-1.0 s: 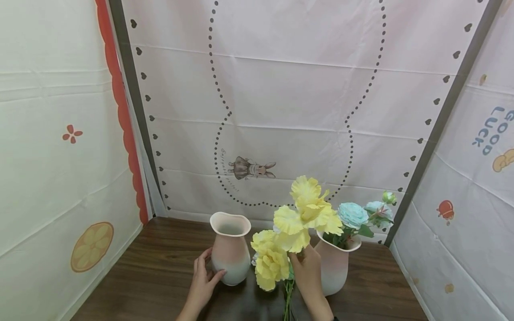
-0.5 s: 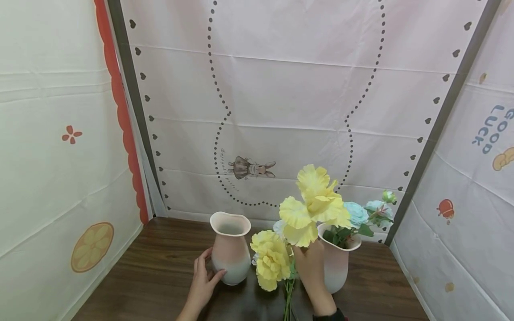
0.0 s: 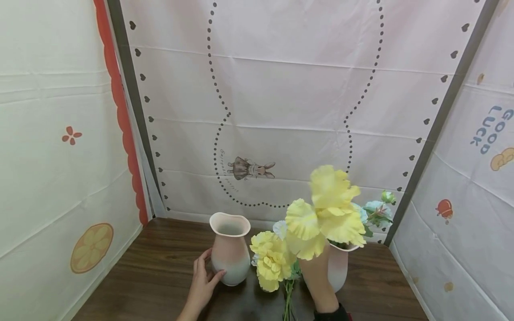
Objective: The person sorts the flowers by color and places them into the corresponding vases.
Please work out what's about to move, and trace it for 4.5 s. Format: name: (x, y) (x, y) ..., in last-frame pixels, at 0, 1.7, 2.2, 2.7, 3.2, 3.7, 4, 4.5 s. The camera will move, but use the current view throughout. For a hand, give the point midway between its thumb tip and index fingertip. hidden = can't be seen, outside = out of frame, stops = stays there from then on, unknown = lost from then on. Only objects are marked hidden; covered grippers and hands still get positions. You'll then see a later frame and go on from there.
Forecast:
large yellow iris flower: (324, 217) hidden hidden (303, 245) stops

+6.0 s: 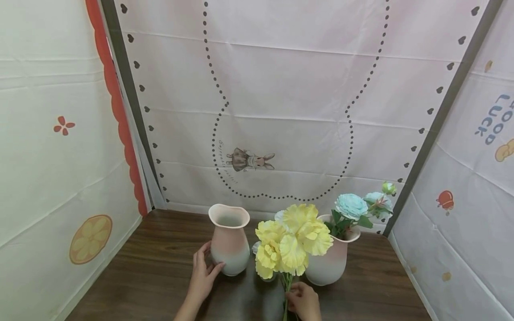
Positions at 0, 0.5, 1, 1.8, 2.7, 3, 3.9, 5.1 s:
light blue rose sprig: hidden hidden hidden hidden (297, 208) (304, 203) (307, 200) (317, 190)
right hand: (277, 288) (279, 285) (279, 285) (281, 280) (283, 278) (286, 275) (292, 262) (302, 242)

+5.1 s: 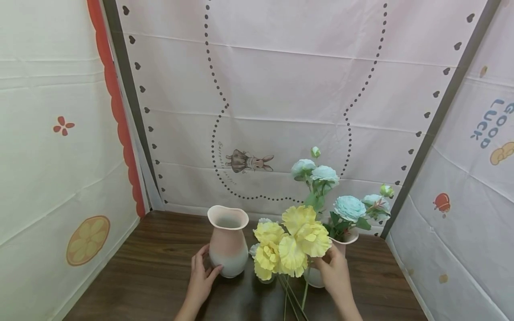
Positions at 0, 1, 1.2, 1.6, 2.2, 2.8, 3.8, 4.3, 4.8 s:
light blue rose sprig: (316, 192) (350, 168) (358, 164) (369, 161) (392, 161) (389, 164) (380, 161) (374, 161) (355, 170)
right hand: (300, 243) (325, 220) (328, 216) (335, 212) (344, 209) (346, 211) (346, 209) (345, 208) (341, 210)

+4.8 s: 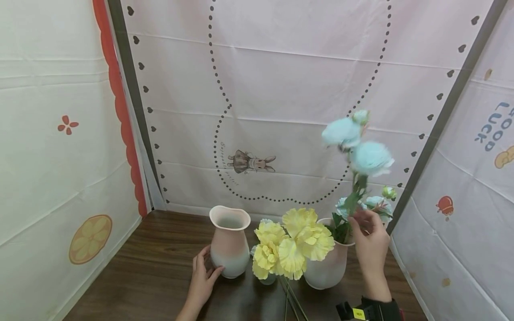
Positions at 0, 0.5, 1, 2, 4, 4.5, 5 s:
light blue rose sprig: (357, 171) (320, 209) stops
right hand: (343, 212) (348, 217) (346, 221) (338, 229) (307, 255) (300, 263) (295, 266)

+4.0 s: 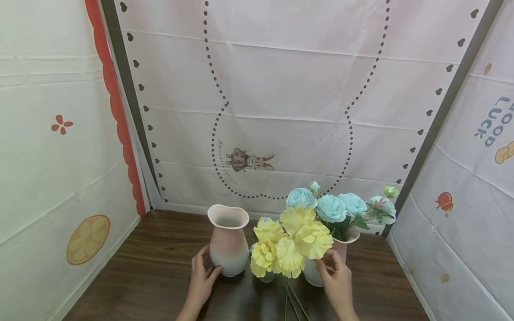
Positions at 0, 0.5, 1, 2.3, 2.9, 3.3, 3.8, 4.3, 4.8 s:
right hand: (306, 254) (299, 261) (294, 264) (293, 278) (293, 282) (292, 284) (290, 288) (288, 289) (286, 291)

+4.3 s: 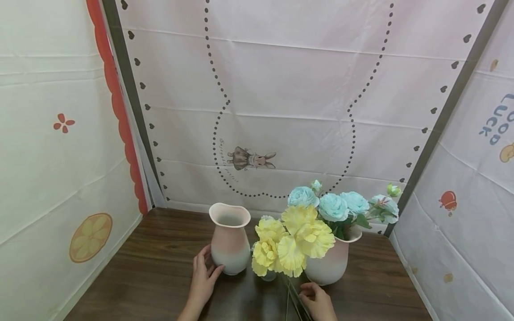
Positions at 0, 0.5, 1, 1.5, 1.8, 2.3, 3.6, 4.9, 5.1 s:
white poppy flower: (267, 218) (267, 218) (267, 218) (268, 218) (270, 218) (269, 217) (290, 185) (295, 152) (305, 142)
right hand: (289, 288) (288, 289) (285, 290) (285, 293) (285, 294) (289, 290) (296, 271) (303, 245) (310, 240)

